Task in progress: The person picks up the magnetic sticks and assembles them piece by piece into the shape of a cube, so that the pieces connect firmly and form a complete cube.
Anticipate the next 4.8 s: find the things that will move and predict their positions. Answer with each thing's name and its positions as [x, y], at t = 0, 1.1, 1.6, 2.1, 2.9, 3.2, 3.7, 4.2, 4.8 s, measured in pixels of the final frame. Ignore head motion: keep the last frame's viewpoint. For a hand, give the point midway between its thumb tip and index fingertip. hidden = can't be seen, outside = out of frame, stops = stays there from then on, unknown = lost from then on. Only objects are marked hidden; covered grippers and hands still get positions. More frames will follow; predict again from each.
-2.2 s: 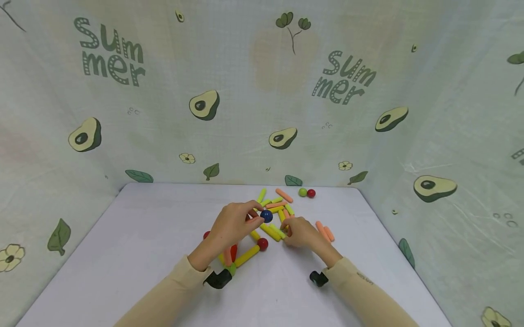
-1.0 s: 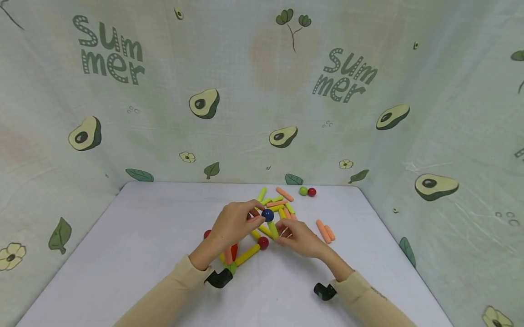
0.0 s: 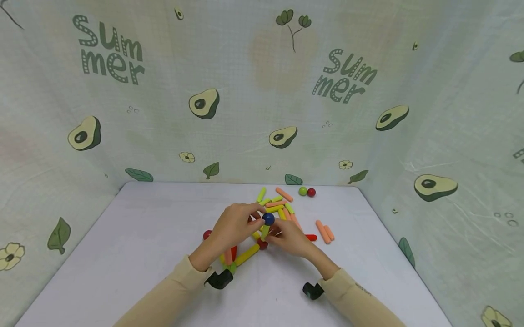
peach magnetic stick: [296, 222] [296, 222] [296, 222] [296, 221] [287, 223] [273, 235] [246, 235] [237, 236] [238, 236]
left hand: [266, 221] [234, 236] [231, 231] stops
right hand: [264, 237] [264, 242] [267, 238] [298, 224] [289, 228] [274, 240] [246, 242] [237, 242] [238, 242]

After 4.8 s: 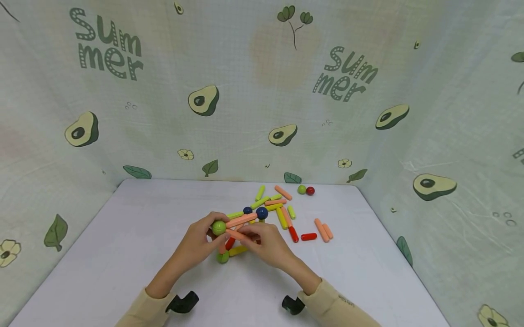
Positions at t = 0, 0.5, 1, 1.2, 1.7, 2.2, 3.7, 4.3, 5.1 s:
short red magnetic stick: [309, 236] [309, 236] [308, 236] [309, 236] [284, 240] [260, 241] [265, 240] [265, 240] [262, 244]
right hand: [237, 240] [270, 237] [307, 239] [308, 241] [282, 245] [258, 247] stops

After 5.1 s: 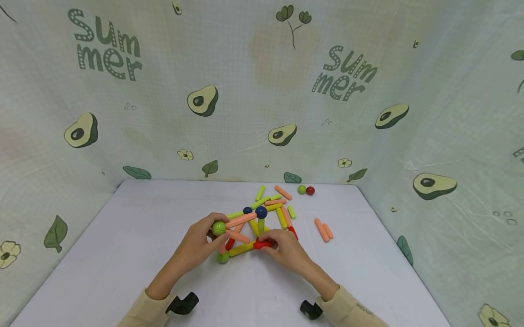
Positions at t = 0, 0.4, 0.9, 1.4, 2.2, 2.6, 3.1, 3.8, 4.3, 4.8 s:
lime green magnetic stick: [261, 227] [262, 227] [263, 226] [263, 225] [262, 228] [262, 232] [251, 242] [246, 244] [247, 248] [238, 252]
peach magnetic stick: [237, 235] [238, 236] [239, 236] [241, 238] [240, 236] [235, 236] [224, 233] [221, 233] hidden hidden
short red magnetic stick: [262, 244] [261, 244] [258, 244] [258, 242] [256, 240] [253, 243] [239, 246] [235, 247] [238, 251] hidden
long yellow magnetic stick: [269, 232] [269, 232] [269, 232] [269, 232] [269, 232] [269, 232] [269, 232] [269, 243] [272, 251] [267, 259]
left hand: [228, 232] [229, 232] [229, 233] [235, 235] [235, 235] [230, 233] [215, 225] [219, 225] [237, 235] [240, 240]
right hand: [260, 249] [259, 248] [255, 249] [254, 248] [266, 239] [262, 246] [251, 256] [257, 227] [258, 237] [258, 242]

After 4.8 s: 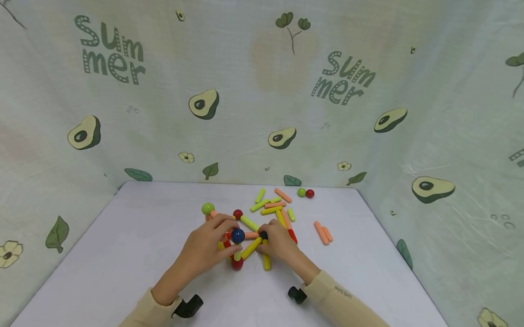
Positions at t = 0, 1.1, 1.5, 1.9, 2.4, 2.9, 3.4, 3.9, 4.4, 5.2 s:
lime green magnetic stick: [237, 253] [214, 240] stops
long yellow magnetic stick: [266, 261] [264, 248] [267, 249] [271, 250] [273, 253] [271, 238] [251, 221] [238, 221] stops
left hand: [240, 242] [216, 228] [214, 228] [216, 229] [217, 229] [218, 229] [219, 228] [221, 228] [226, 228] [227, 227]
right hand: [257, 244] [261, 252] [264, 254] [266, 256] [271, 258] [268, 242] [253, 226] [240, 225] [239, 226] [287, 205]

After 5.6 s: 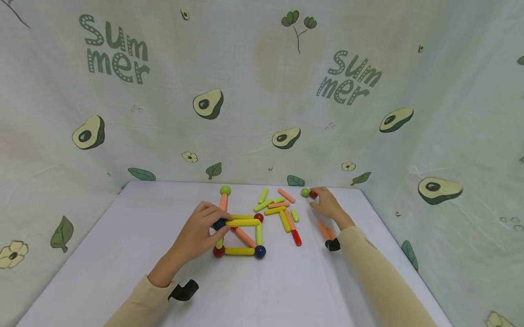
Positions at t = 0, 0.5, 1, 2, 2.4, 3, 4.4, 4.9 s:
red magnetic ball: [314, 193] [312, 194] [314, 198] [283, 209] [269, 219] [265, 222] stops
left hand: [230, 227] [230, 227] [231, 227] [230, 227] [231, 228] [231, 228] [259, 227] [259, 226]
right hand: [313, 198] [314, 198] [316, 201] [284, 214] [270, 223] [266, 227] [290, 220] [293, 226]

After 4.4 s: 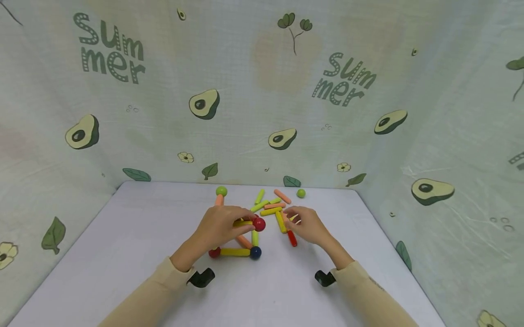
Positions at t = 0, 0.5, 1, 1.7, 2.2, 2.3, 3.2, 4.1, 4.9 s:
peach magnetic stick: [287, 222] [286, 221] [285, 223] [288, 218] [288, 216] [289, 216] [265, 237] [258, 239] [261, 232]
left hand: [255, 227] [254, 227] [254, 226] [254, 226] [254, 226] [255, 226] [255, 225] [254, 227] [226, 228]
right hand: [285, 220] [289, 226] [288, 229] [297, 227] [295, 224] [293, 225] [266, 247] [256, 250] [264, 241]

